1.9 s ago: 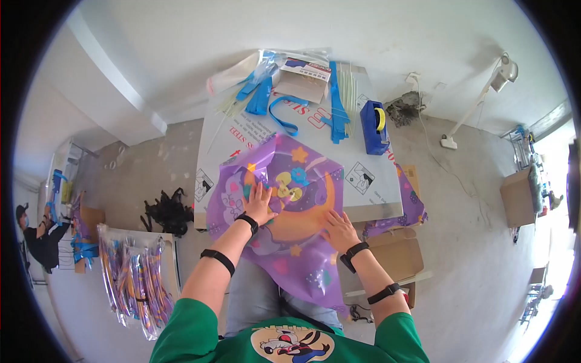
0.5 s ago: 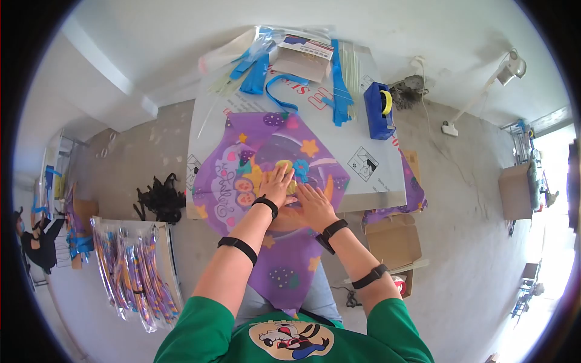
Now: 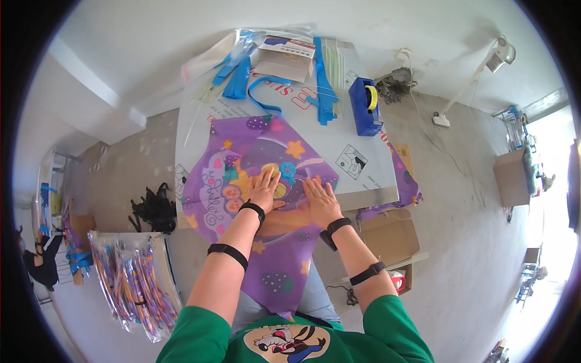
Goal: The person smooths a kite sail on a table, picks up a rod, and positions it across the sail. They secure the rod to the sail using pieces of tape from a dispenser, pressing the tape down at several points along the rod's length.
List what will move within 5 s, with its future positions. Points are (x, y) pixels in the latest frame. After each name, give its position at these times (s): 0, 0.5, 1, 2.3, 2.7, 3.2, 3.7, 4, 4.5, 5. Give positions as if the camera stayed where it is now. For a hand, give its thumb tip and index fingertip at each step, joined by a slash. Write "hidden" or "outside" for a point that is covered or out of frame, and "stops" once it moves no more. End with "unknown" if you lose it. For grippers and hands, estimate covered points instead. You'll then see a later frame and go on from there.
purple cartoon kite sail: (262, 196) (262, 196) (264, 196) (256, 195) (255, 191) (254, 184) (256, 181) stops
right hand: (302, 204)/(305, 183) (294, 201)/(299, 178) (321, 200)/(325, 179) (292, 207)/(293, 182) (292, 208)/(293, 182) (285, 214)/(288, 189) (290, 208)/(293, 186) (312, 202)/(318, 181) (311, 202)/(318, 180) (290, 189)/(301, 168)

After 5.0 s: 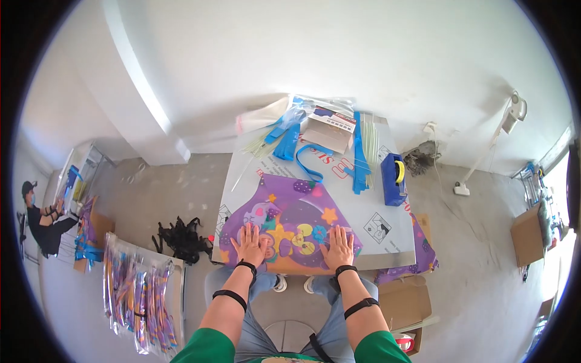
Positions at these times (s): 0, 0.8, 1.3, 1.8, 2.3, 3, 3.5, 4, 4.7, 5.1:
thin white rod: (242, 173) (248, 164) (251, 164) (255, 160) (245, 172) (321, 213) (348, 186) (362, 193) (361, 186) (354, 186)
left hand: (265, 241)/(255, 226) (240, 188)/(233, 183) (237, 188)/(234, 187) (236, 185)/(235, 186) (224, 202)/(220, 202) (284, 278)/(284, 274) (324, 254)/(325, 255) (337, 141)/(340, 141) (339, 141)/(342, 136) (328, 137)/(326, 136)

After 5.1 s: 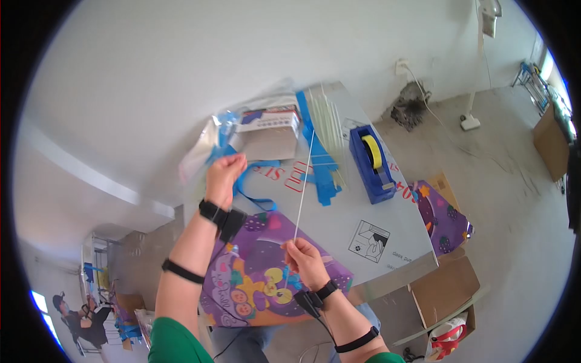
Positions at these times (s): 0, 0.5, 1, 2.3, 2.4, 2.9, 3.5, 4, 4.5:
thin white rod: (300, 213) (231, 295) outside outside outside outside stops
left hand: (242, 159)/(244, 156) (138, 337)/(135, 333) outside unknown
right hand: (290, 243)/(283, 249) (265, 335)/(262, 328) outside outside outside unknown

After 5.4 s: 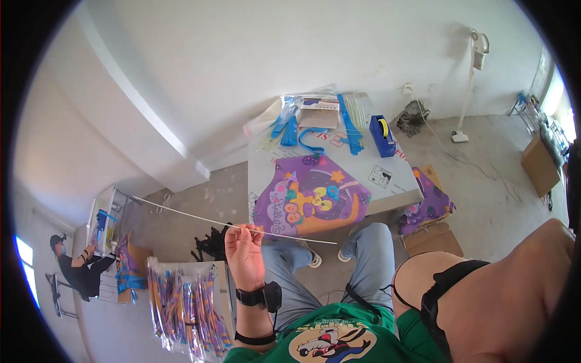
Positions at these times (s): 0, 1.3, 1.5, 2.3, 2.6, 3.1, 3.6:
thin white rod: hidden (238, 225) (233, 216) (312, 202) (313, 205) stops
right hand: (531, 194)/(512, 186) (520, 210)/(507, 214) (512, 201)/(499, 204) (365, 185)/(363, 188) (371, 188)/(371, 189) (373, 188)/(374, 189) (376, 192)/(377, 192)

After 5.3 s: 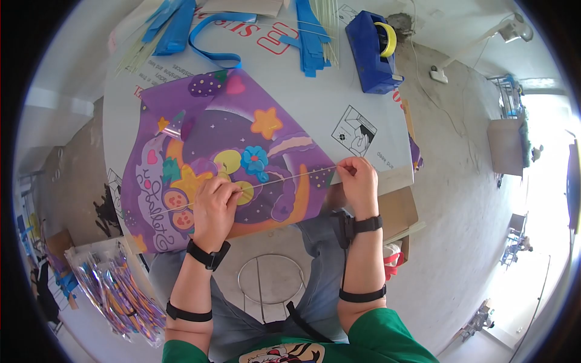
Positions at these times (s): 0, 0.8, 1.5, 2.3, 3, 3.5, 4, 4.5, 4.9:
thin white rod: (231, 191) (220, 195) (221, 194) stops

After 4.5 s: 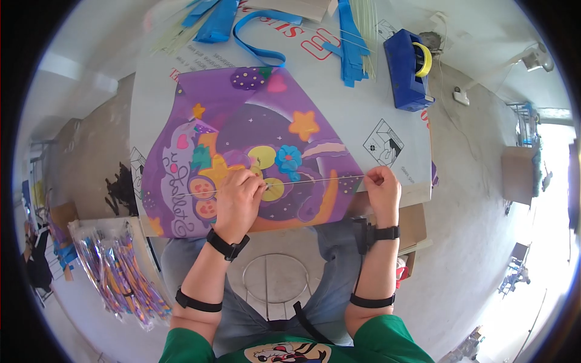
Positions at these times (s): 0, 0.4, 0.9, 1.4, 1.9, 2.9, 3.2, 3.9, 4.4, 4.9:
thin white rod: hidden hidden hidden hidden (183, 28) (182, 28) (151, 55) (396, 250) (430, 238) (438, 241)
piece of clear tape: hidden hidden hidden hidden hidden (427, 101) (428, 101) (438, 242) (421, 285) (413, 285)
left hand: (262, 188)/(260, 186) (261, 188)/(259, 187) (263, 189)/(258, 186) (177, 146)/(172, 146) (163, 59)/(159, 60) (145, 58)/(145, 58) (93, 137)/(90, 138) (359, 320)/(355, 316) (401, 294)/(397, 289) (408, 287)/(405, 283)
right hand: (367, 179)/(371, 176) (368, 178)/(371, 176) (370, 179)/(371, 176) (404, 162)/(404, 160) (432, 105)/(431, 103) (432, 95)/(430, 97) (434, 97)/(433, 100) (442, 240)/(440, 245) (422, 291)/(419, 293) (419, 292)/(415, 294)

